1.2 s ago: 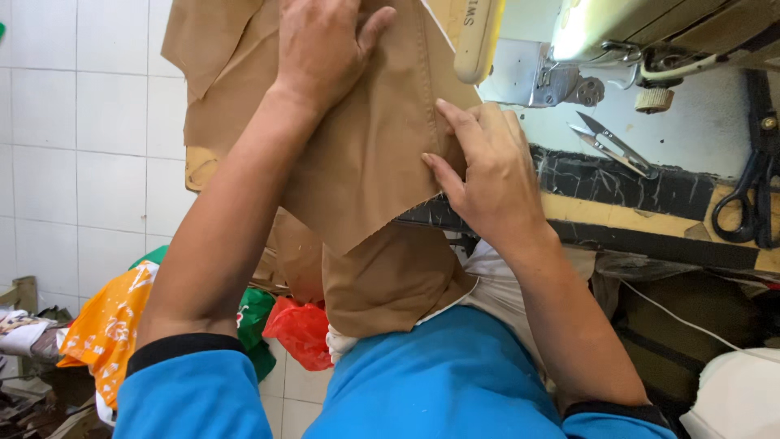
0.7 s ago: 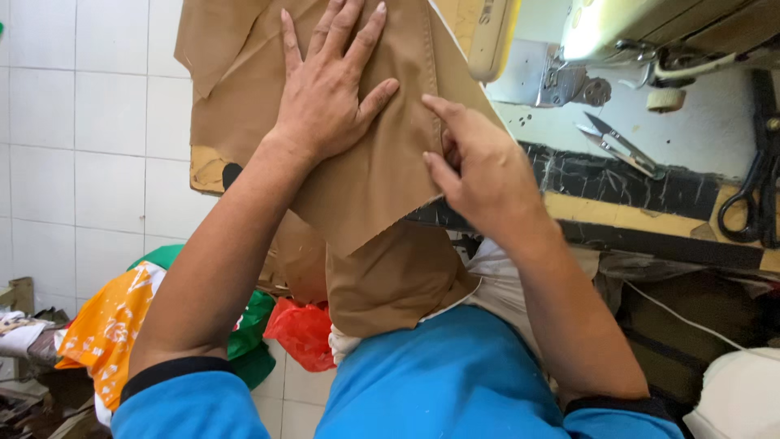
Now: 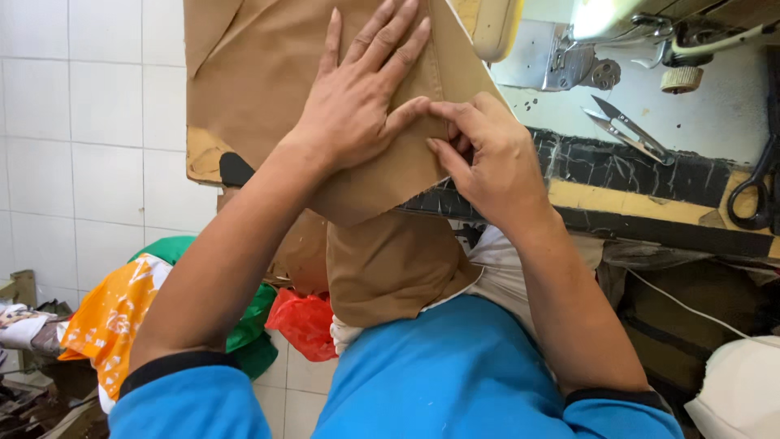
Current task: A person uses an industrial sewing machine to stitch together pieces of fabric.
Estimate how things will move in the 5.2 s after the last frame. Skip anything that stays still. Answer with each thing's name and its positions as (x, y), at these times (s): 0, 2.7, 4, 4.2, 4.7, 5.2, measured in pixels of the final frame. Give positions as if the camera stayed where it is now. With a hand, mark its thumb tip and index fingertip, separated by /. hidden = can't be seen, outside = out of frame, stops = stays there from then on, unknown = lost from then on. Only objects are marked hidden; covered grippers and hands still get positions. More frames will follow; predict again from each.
brown fabric panel with white lining: (335, 98) (346, 89) (359, 66) (361, 79) (397, 92) (402, 90)
left hand: (432, 101)/(427, 21) outside (425, 114)/(443, 17) (448, 143)/(464, 63) (460, 213)/(517, 137) (491, 185)/(525, 99)
right hand: (434, 141)/(432, 110) (553, 204)/(555, 190) (562, 139)/(577, 99) (609, 133)/(627, 99) (562, 110)/(584, 64) (574, 122)/(585, 83)

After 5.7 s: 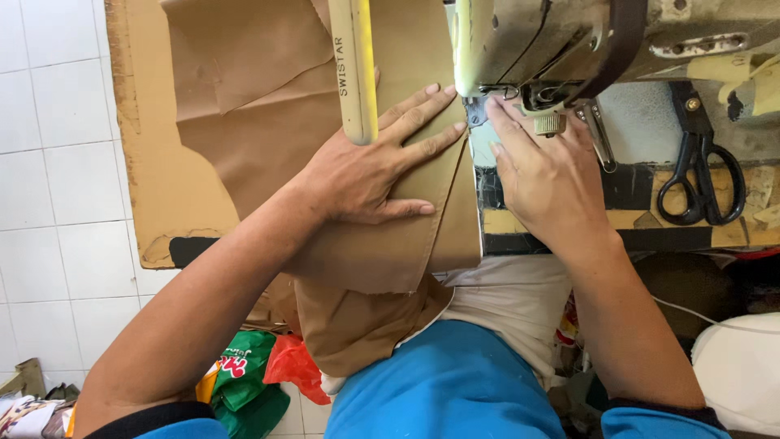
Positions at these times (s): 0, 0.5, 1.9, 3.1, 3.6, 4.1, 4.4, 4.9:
brown fabric panel with white lining: (335, 140) (339, 140) (340, 141) (336, 131) (338, 130) (338, 131) (338, 109) (347, 90)
left hand: (440, 210)/(464, 127) (440, 225)/(473, 141) (435, 226)/(472, 142) (433, 213)/(466, 134) (435, 216)/(460, 143) (424, 253)/(456, 189) (425, 218)/(458, 149) (424, 199)/(451, 138)
right hand: (493, 146)/(490, 99) (506, 143)/(491, 106) (492, 133)/(486, 97) (501, 142)/(470, 120) (500, 205)/(473, 190) (496, 193)/(463, 180) (501, 159)/(467, 144) (510, 186)/(480, 166)

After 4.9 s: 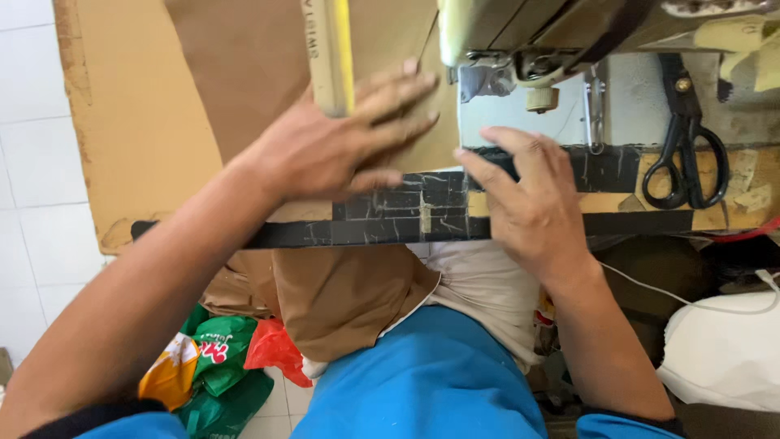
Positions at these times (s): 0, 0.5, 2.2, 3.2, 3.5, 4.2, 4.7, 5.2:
brown fabric panel with white lining: (323, 61) (318, 54) (288, 27) (239, 74) (268, 170) (285, 181) stops
left hand: (406, 181)/(436, 116) (394, 204)/(437, 128) (379, 165)/(429, 80) (224, 86)/(174, 60) (242, 193)/(203, 167) (290, 185)/(245, 105) (275, 178)/(221, 100) (316, 173)/(276, 86)
right hand: (496, 168)/(466, 147) (493, 149)/(458, 133) unknown

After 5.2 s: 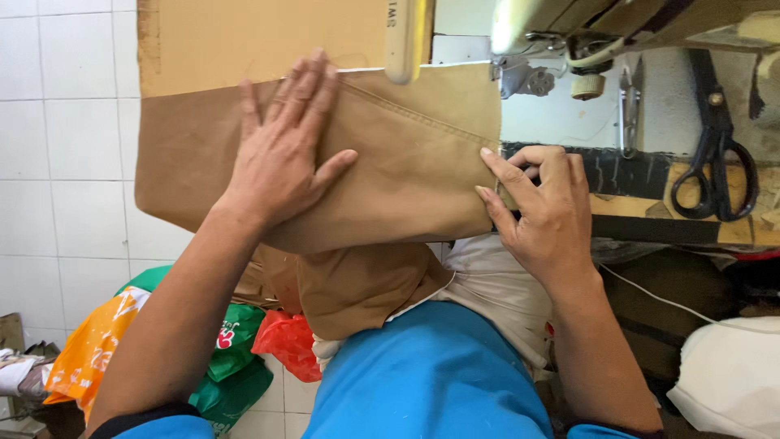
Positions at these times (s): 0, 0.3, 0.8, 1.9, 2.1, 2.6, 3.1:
brown fabric panel with white lining: (329, 159) (326, 155) (320, 154) (318, 128) (313, 118) (314, 112) (313, 109)
left hand: (358, 153)/(331, 67) (355, 151)/(326, 64) (462, 228)/(493, 145) (453, 204)/(488, 106) (452, 193)/(487, 95) (454, 184)/(493, 86) (454, 190)/(497, 105)
right hand: (483, 184)/(487, 150) (499, 178)/(508, 143) (516, 167)/(500, 141) (529, 116)/(503, 104) (533, 108)/(502, 92) (538, 98)/(504, 79) (533, 119)/(511, 87)

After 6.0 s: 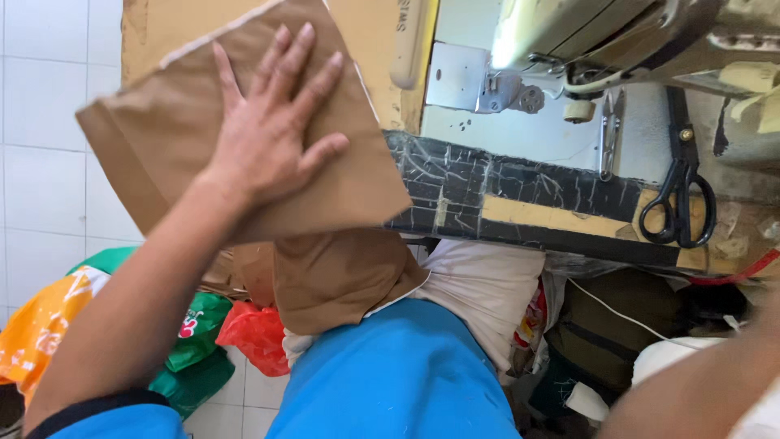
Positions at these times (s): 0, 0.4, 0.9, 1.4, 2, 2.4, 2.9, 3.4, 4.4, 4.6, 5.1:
brown fabric panel with white lining: (256, 134) (267, 160) (272, 155) (272, 155) (273, 157) (280, 167) (287, 176) (288, 177) (289, 194) stops
large black tailor scissors: (681, 174) (679, 175) (557, 264) (422, 233) (417, 234) (415, 234) (406, 221) (408, 222) (415, 230) (424, 245) (410, 232)
left hand: (351, 138)/(342, 54) (345, 149)/(322, 66) (361, 163)/(335, 70) (362, 165)/(334, 71) (368, 178)/(339, 80) (373, 196)/(345, 98) (377, 211)/(352, 115) (377, 213)/(352, 117) (377, 238)/(350, 140) stops
right hand: (750, 252)/(761, 225) (670, 214)/(706, 175) (587, 304)/(573, 243) (442, 277)/(435, 213) (431, 277)/(425, 212) (417, 282)/(421, 214) (406, 275)/(414, 202) (407, 280)/(412, 202) (421, 298)/(427, 222) (429, 314)/(432, 236) (408, 288)/(410, 220)

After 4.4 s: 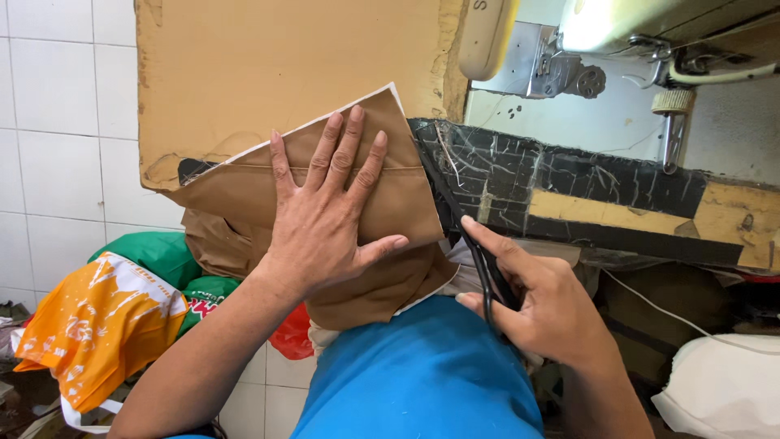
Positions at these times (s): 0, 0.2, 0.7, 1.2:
brown fabric panel with white lining: (323, 193) (322, 193) (327, 193) (325, 173)
large black tailor scissors: (467, 237) (478, 254) (455, 236) (609, 235)
left hand: (417, 239)/(387, 132) (417, 240)/(384, 133) (417, 242)/(387, 136) (358, 151)/(355, 83)
right hand: (462, 301)/(469, 221) (472, 319)/(475, 236) (446, 289)/(451, 219) (579, 271)/(608, 228)

